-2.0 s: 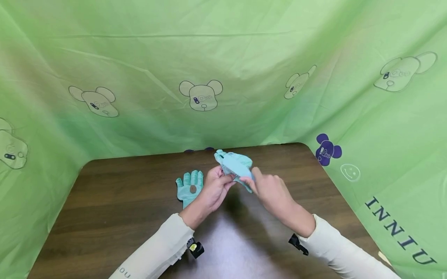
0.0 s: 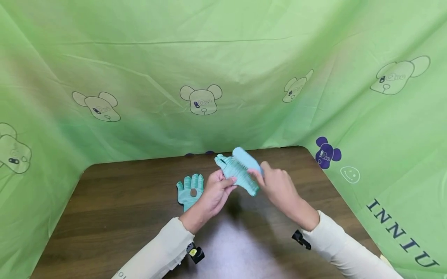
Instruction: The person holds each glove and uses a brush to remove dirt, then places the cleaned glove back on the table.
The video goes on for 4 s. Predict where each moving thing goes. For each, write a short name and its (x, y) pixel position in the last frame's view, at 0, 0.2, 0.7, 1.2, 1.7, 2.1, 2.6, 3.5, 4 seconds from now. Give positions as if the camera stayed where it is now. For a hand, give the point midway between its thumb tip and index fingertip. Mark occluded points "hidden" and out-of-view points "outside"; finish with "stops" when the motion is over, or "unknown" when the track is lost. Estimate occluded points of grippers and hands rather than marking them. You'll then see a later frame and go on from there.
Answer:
light blue scrub brush: (249, 161) (240, 172) (251, 162) (239, 173) (249, 161) (254, 158) (241, 172) (250, 159) (248, 163)
right hand: (261, 176) (254, 184) (263, 175) (254, 183) (262, 175) (265, 172) (259, 184) (263, 175) (263, 176)

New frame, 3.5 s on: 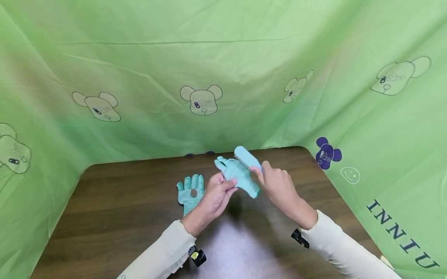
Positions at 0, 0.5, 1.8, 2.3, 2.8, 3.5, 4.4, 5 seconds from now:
light blue scrub brush: (251, 160) (249, 164) (253, 157) (245, 165) (257, 156) (250, 163) (248, 162) (238, 171)
right hand: (263, 175) (263, 177) (266, 172) (260, 178) (268, 170) (263, 175) (261, 175) (254, 180)

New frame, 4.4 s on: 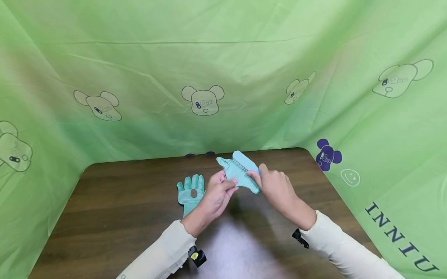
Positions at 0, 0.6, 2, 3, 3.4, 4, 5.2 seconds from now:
light blue scrub brush: (249, 164) (238, 172) (248, 163) (247, 162) (252, 157) stops

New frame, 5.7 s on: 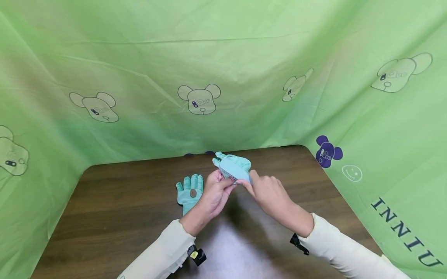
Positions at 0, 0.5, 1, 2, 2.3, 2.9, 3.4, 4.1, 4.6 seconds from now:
mint green knit glove: (236, 167) (238, 172) (236, 171) (233, 170) (236, 173) (233, 169) (236, 174) stops
light blue scrub brush: (237, 171) (252, 157) (242, 168) (238, 169) (246, 161) (238, 170) (248, 159) (246, 164) (242, 165)
right hand: (253, 183) (266, 170) (256, 182) (254, 182) (260, 174) (253, 184) (261, 173) (259, 177) (256, 179)

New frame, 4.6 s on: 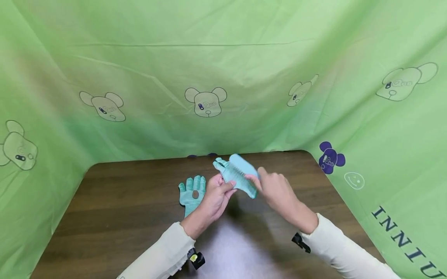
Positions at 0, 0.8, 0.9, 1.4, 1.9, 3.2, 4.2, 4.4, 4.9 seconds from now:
light blue scrub brush: (247, 167) (253, 162) (256, 160) (246, 166) (253, 155) (232, 169) (266, 150) (263, 153) (263, 153)
left hand: (240, 178) (241, 179) (241, 180) (241, 177) (239, 176) (229, 177) (234, 177) stops
right hand: (260, 182) (266, 175) (267, 175) (259, 181) (258, 171) (244, 184) (258, 171) (256, 175) (260, 171)

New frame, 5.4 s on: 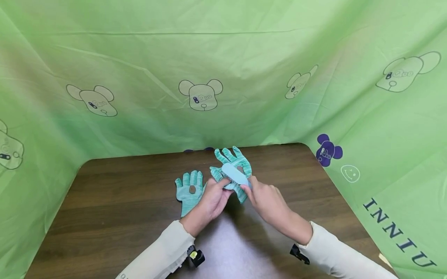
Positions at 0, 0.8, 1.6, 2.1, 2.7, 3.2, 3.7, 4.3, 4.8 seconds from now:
light blue scrub brush: (238, 177) (253, 164) (246, 161) (235, 172) (254, 154) (243, 162) (238, 168) (245, 158) (239, 162)
right hand: (252, 187) (265, 175) (260, 174) (254, 182) (265, 167) (258, 175) (254, 179) (260, 169) (255, 175)

